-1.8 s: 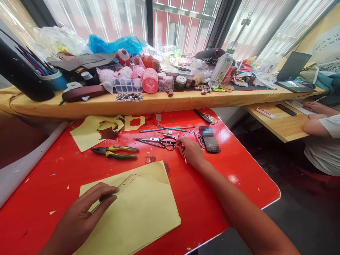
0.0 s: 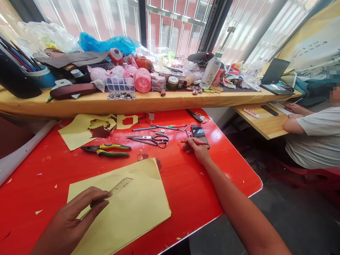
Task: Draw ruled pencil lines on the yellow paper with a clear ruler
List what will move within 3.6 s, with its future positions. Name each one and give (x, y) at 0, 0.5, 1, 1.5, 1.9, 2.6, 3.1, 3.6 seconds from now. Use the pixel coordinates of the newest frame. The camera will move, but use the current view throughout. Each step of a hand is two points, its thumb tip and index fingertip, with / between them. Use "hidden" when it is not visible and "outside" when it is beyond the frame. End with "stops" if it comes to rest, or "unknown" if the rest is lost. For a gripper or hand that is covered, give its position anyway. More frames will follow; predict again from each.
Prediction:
red pencil: (193, 143) (189, 145) (188, 136) (165, 155) (131, 198) (119, 185) (126, 185) (130, 177)
clear ruler: (108, 196) (105, 197) (102, 198) (94, 194) (97, 195) (67, 198) (84, 198) (101, 196)
left hand: (108, 203)/(109, 198) (106, 205)/(106, 200) (104, 206)/(104, 201) (96, 187)/(100, 191) (113, 180)/(121, 175) (88, 183)/(90, 185) (93, 193)/(99, 186) (98, 203)/(100, 200)
right hand: (188, 138)/(185, 142) (184, 141)/(180, 144) (183, 130)/(182, 134) (159, 151)/(160, 165) (111, 203)/(135, 211) (120, 188)/(130, 193) (115, 180)/(114, 190) (117, 178)/(117, 181)

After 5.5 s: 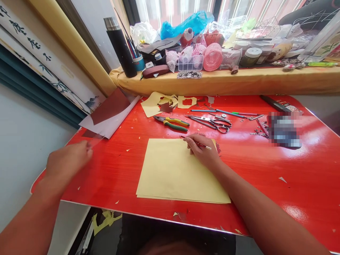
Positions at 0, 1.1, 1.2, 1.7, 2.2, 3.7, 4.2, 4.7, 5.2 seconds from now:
red pencil: (195, 143) (198, 142) (197, 142) (204, 137) (205, 135) (198, 133) (200, 131) (202, 129) (202, 133)
clear ruler: (88, 147) hidden hidden hidden (167, 162) (163, 164) (158, 165) (166, 156) (166, 156)
stack of yellow paper sheets: (182, 169) (182, 169) (182, 169) (182, 169) (182, 169) (182, 169) (182, 169) (190, 155) (194, 154)
right hand: (186, 138)/(186, 144) (187, 137)/(187, 143) (187, 137)/(187, 143) (195, 129)/(191, 138) (201, 124)/(197, 136) (195, 124)/(190, 134) (195, 122)/(191, 132) (196, 121)/(193, 131) (199, 124)/(193, 134)

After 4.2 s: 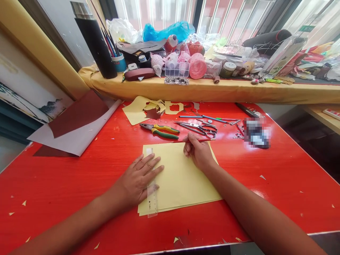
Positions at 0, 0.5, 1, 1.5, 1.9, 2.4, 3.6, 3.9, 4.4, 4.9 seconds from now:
clear ruler: (151, 182) (159, 169) (159, 170) (159, 170) (159, 170) (159, 171) (156, 172) stops
stack of yellow paper sheets: (178, 176) (187, 166) (188, 164) (188, 164) (188, 164) (191, 164) (186, 163) stops
pliers with yellow-green handles: (159, 130) (159, 130) (159, 130) (163, 124) (167, 117) (163, 119) stops
left hand: (155, 182)/(164, 167) (163, 172)/(171, 159) (158, 154)/(168, 142) (167, 130)/(165, 122) (172, 120)/(167, 113) (157, 173)/(162, 163) (155, 181)/(161, 166) stops

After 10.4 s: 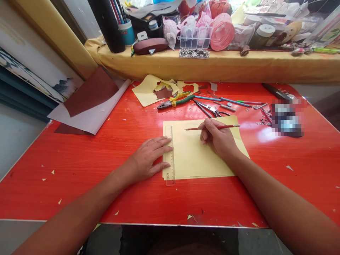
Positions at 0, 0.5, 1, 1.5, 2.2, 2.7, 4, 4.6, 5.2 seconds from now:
red pencil: (212, 127) (212, 128) (214, 127) (194, 135) (194, 133) (192, 133) (194, 139) (197, 146) (195, 150)
right hand: (205, 118)/(200, 129) (205, 118)/(199, 129) (209, 114)/(202, 128) (184, 125)/(181, 134) (184, 125)/(181, 134) (183, 125)/(179, 133) (184, 128)/(181, 140) (182, 134)/(184, 153) (178, 140)/(184, 160)

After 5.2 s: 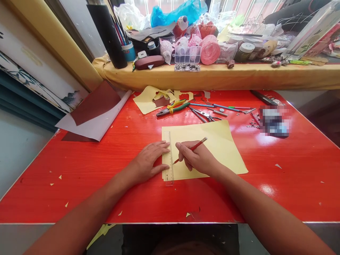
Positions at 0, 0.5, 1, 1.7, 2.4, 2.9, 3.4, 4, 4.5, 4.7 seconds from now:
red pencil: (190, 151) (190, 152) (197, 139) (191, 133) (190, 133) (193, 135) (203, 133) (208, 135) (204, 136) (205, 135)
clear ruler: (168, 157) (168, 157) (168, 158) (168, 154) (178, 162) (179, 159) (180, 158) (180, 157) (187, 162) (194, 166)
left hand: (168, 165)/(171, 152) (168, 166)/(170, 152) (168, 165)/(171, 151) (167, 158)/(168, 149) (174, 172)/(176, 155) (175, 173)/(176, 155) (173, 168)/(176, 154) (174, 167)/(176, 153) (188, 183)/(186, 163) (203, 196)/(197, 169)
right hand: (175, 143)/(181, 161) (174, 143)/(182, 162) (186, 130)/(184, 142) (182, 127)/(180, 132) (182, 126)/(180, 132) (184, 130)/(182, 136) (196, 126)/(191, 135) (201, 126)/(194, 135) (197, 127)/(192, 137) (197, 127)/(191, 137)

